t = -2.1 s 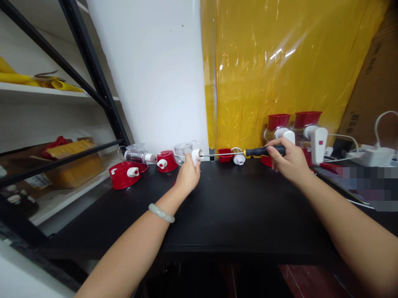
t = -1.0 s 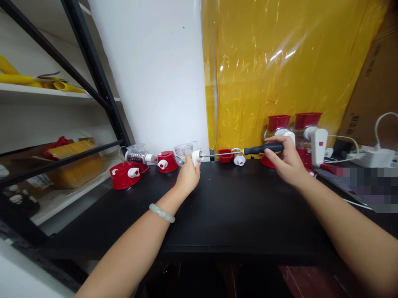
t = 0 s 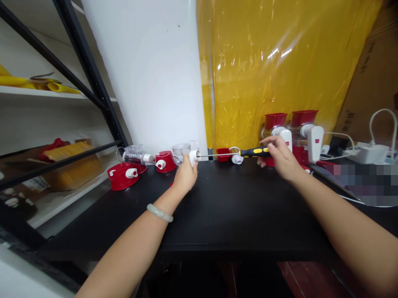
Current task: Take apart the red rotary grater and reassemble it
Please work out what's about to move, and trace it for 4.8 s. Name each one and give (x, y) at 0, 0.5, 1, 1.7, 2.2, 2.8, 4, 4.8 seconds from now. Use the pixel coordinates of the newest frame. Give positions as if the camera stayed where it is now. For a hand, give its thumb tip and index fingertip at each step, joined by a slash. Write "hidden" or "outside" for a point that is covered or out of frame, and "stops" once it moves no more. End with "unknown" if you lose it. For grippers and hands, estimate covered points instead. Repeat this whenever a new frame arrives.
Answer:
black and yellow screwdriver: (239, 154) (238, 152) (237, 155) (236, 156) (235, 158) (235, 159) (237, 157) (236, 162)
right hand: (264, 146)/(263, 146) (262, 149)/(264, 143) (255, 152)/(258, 152) (254, 154)/(256, 151) (252, 157)/(255, 152) (254, 155)/(257, 158) (256, 152)/(256, 155) (253, 154)/(256, 167)

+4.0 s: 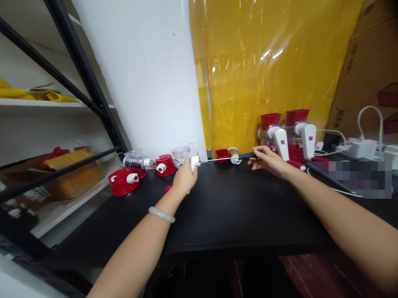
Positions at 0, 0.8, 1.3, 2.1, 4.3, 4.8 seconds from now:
black and yellow screwdriver: (235, 157) (235, 162) (235, 161) (239, 162) (232, 173) (233, 173)
white crank handle with red grip: (191, 169) (190, 169) (190, 168) (191, 169) (193, 187) (193, 187)
right hand: (253, 152)/(254, 154) (250, 154)/(254, 167) (249, 155)/(253, 165) (255, 157)/(259, 165) (242, 176)/(243, 172) (243, 175)/(244, 173)

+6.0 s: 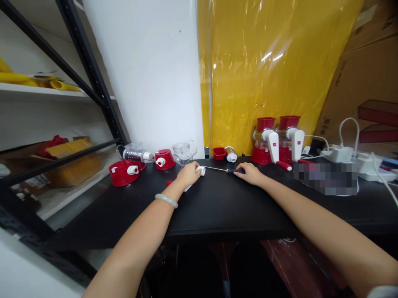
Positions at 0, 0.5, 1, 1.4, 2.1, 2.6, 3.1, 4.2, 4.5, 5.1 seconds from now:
red grater base with white knob: (165, 160) (165, 160) (165, 160) (165, 160) (165, 160) (155, 155) (186, 174) (213, 181) stops
clear plastic grater housing: (184, 151) (184, 151) (184, 151) (184, 151) (181, 151) (178, 157) (196, 125) (214, 149) (213, 148) (206, 153)
left hand: (201, 169)/(199, 167) (201, 169)/(199, 166) (201, 169)/(200, 167) (168, 143)/(168, 144) (170, 155)/(155, 151) (161, 151)/(146, 145) (190, 170)/(178, 162) (215, 174)/(201, 156) (209, 163)/(200, 147) (206, 162)/(194, 148)
right hand: (235, 173)/(237, 172) (235, 173)/(237, 172) (235, 174)/(237, 172) (235, 173)/(236, 171) (190, 150)/(186, 140) (173, 149)/(172, 154) (203, 135)/(206, 123) (217, 159)/(217, 154) (220, 158)/(215, 153) (220, 157)/(211, 150)

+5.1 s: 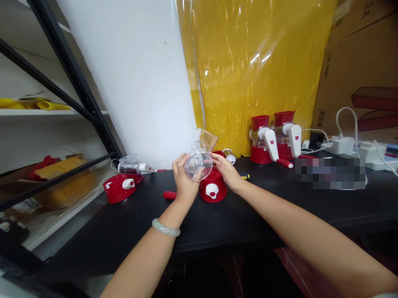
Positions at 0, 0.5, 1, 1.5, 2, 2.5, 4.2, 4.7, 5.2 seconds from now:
clear plastic grater housing: (201, 159) (210, 146) (211, 156) stops
left hand: (203, 169)/(188, 155) (209, 174)/(201, 154) (208, 170)/(200, 158) (208, 171)/(199, 158) (207, 171)/(199, 159) (210, 175)/(199, 158) (210, 178)/(210, 166) (212, 182)/(208, 163) (212, 183)/(206, 160)
right hand: (216, 162)/(206, 155) (213, 165)/(218, 145) (222, 161)/(218, 148) (225, 155)/(219, 143) (226, 150)/(220, 141) (225, 150)/(219, 142) (216, 165)/(212, 149) unknown

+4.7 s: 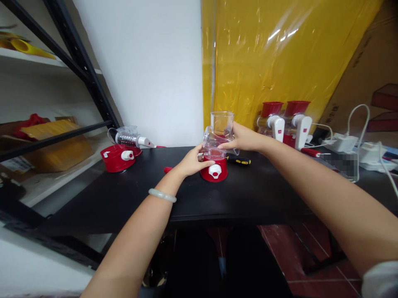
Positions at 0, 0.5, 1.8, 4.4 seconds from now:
white crank handle with red grip: (169, 170) (169, 170) (188, 157) (182, 165)
left hand: (215, 162)/(212, 143) (216, 163)/(211, 141) (189, 160)/(187, 159) unknown

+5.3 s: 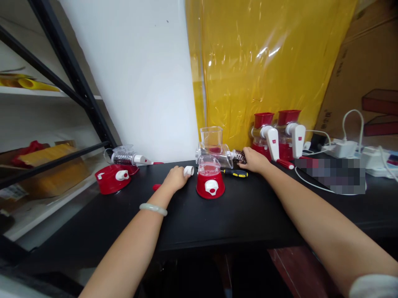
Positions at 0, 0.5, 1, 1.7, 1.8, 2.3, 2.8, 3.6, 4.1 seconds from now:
white crank handle with red grip: (183, 175) (182, 168) (179, 159) (181, 159) (182, 160) stops
metal grater drum with white end: (239, 157) (240, 151) (243, 152) (226, 160) (223, 158) (229, 158) (219, 157) (215, 158) (214, 157)
left hand: (189, 175)/(184, 173) (185, 169)/(182, 168) (185, 157)/(180, 153) (186, 159)/(182, 154) (187, 159)/(182, 154) (186, 159)/(182, 153) (189, 160)/(185, 154) stops
right hand: (239, 164)/(242, 155) (237, 156)/(240, 150) (247, 151)/(244, 150) (228, 150)/(227, 153) (227, 146)/(224, 151) (237, 165)/(228, 150) (226, 161)/(226, 151) (223, 152)/(219, 145) (224, 152)/(220, 143)

